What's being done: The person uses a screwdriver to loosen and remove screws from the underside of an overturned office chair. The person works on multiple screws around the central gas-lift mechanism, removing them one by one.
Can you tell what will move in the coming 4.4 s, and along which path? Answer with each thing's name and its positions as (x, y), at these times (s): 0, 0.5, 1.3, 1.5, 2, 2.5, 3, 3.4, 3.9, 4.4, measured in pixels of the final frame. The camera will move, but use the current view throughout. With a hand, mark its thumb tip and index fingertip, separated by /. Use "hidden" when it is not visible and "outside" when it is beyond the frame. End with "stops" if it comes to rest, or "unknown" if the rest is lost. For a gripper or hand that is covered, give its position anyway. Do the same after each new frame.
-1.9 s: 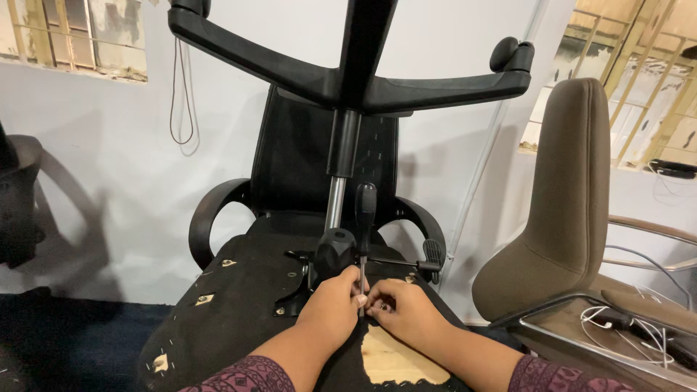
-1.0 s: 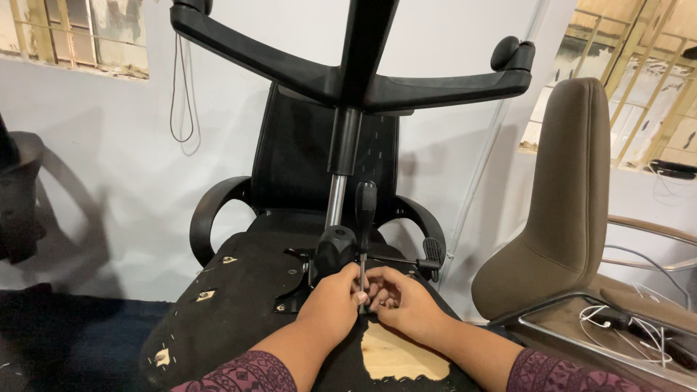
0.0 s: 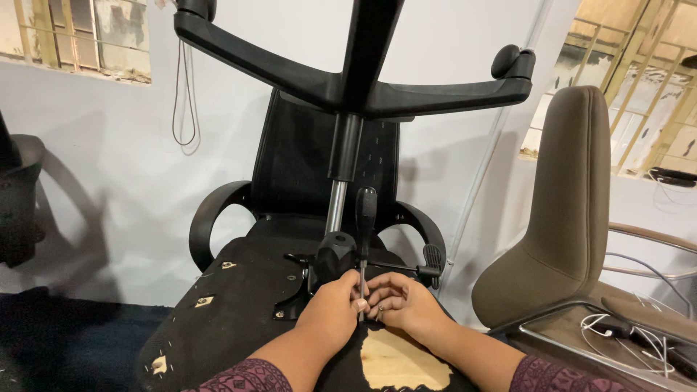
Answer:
right hand: (380, 317)/(364, 288) (371, 314)/(379, 290) (376, 315)/(369, 283) (371, 316)/(370, 290) (373, 315)/(366, 294) (372, 315)/(372, 289) (370, 319)/(375, 303) (377, 314)/(370, 294) (373, 316)/(373, 293) (369, 317)/(375, 306)

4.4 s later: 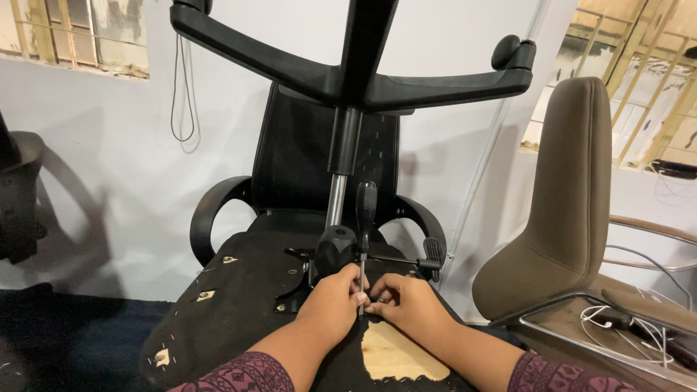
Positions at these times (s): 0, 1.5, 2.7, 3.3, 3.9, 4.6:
small metal screw: hidden (373, 312) (377, 309) (379, 299) (376, 310) (376, 303)
right hand: (369, 311)/(375, 300) (375, 304)/(387, 253) (378, 296)/(381, 292) (387, 288)/(389, 281) (374, 302)/(375, 299) (385, 301)/(380, 300)

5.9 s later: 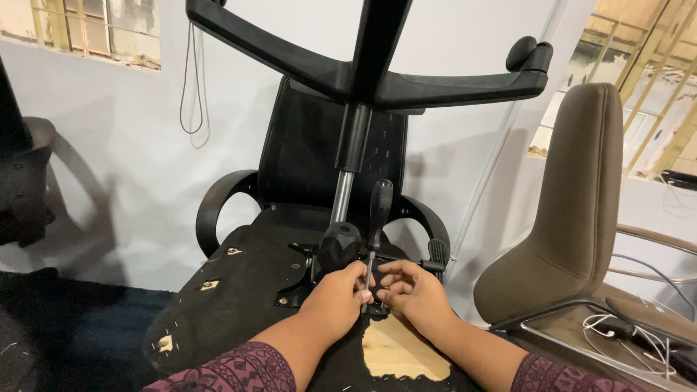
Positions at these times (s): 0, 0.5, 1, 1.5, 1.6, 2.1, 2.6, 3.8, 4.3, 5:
black-handled screwdriver: (374, 240) (374, 239) (424, 233) (419, 238) (418, 241) (415, 241) (417, 244) (418, 246) (412, 248) (419, 251)
left hand: (370, 294)/(369, 286) (372, 294)/(370, 286) (397, 280)/(406, 263) (373, 296)/(386, 291) (375, 296)/(387, 290) (377, 292)/(387, 290) (395, 311)/(386, 300) (392, 308)/(391, 300) (387, 310)/(388, 300) (385, 309)/(388, 300)
right hand: (381, 296)/(380, 274) (386, 294)/(378, 279) (439, 200)/(429, 197) (429, 207)/(429, 203) (427, 209)/(429, 205) (423, 213)/(424, 209) (421, 217)/(430, 205) (454, 193)/(452, 194) (445, 196)/(434, 190) (444, 196)/(443, 195)

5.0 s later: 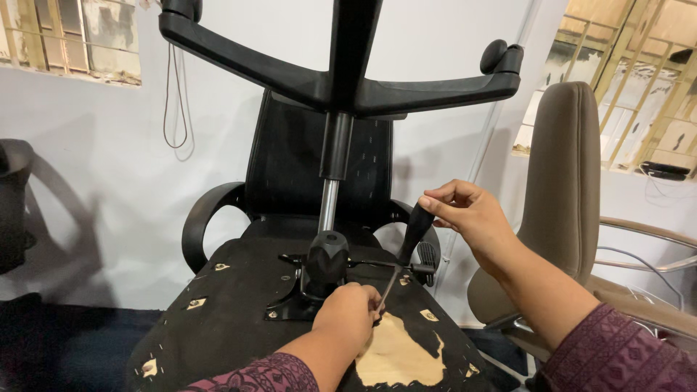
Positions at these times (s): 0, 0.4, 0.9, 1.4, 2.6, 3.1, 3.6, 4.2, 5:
left hand: (376, 316)/(378, 307) (380, 322)/(377, 316) (358, 331)/(370, 307) (361, 317)/(372, 300) (375, 312)/(376, 311) stops
right hand: (427, 200)/(426, 199) (426, 212)/(428, 199) (434, 205)/(431, 190) (430, 210)/(426, 194) (426, 209)/(433, 199) (428, 200)/(418, 192) (422, 203)/(415, 196) (426, 199)/(417, 196) (412, 215)/(415, 196)

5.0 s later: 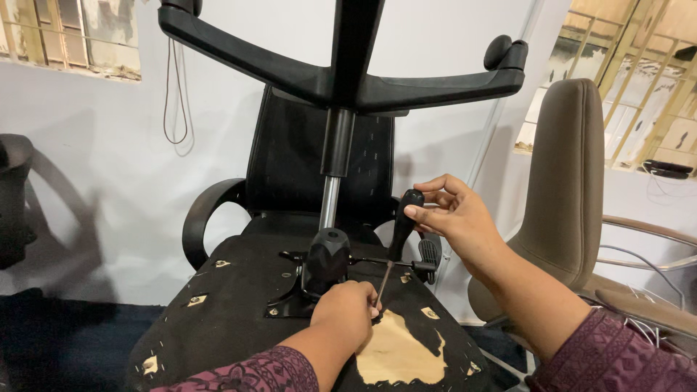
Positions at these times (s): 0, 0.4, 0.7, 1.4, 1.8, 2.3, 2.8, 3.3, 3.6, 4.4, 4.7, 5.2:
right hand: (412, 210)/(416, 192) (414, 207)/(418, 190) (415, 208)/(419, 191) (424, 199)/(420, 193) (427, 197)/(415, 188) (423, 200)/(419, 193) (427, 193)/(418, 190) (420, 196)/(412, 188) (423, 197)/(412, 187) (415, 199)/(410, 189) stops

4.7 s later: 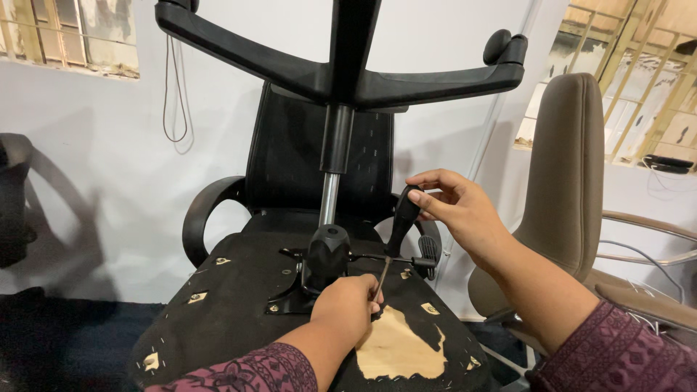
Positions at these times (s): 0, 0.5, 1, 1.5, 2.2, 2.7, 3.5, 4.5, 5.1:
right hand: (414, 195)/(408, 185) (413, 196)/(404, 185) (410, 198)/(409, 185) (417, 202)/(410, 183) (417, 203)/(410, 183) (422, 191)/(407, 181) (415, 196)/(424, 197) (421, 193)/(419, 193) (416, 194)/(414, 196)

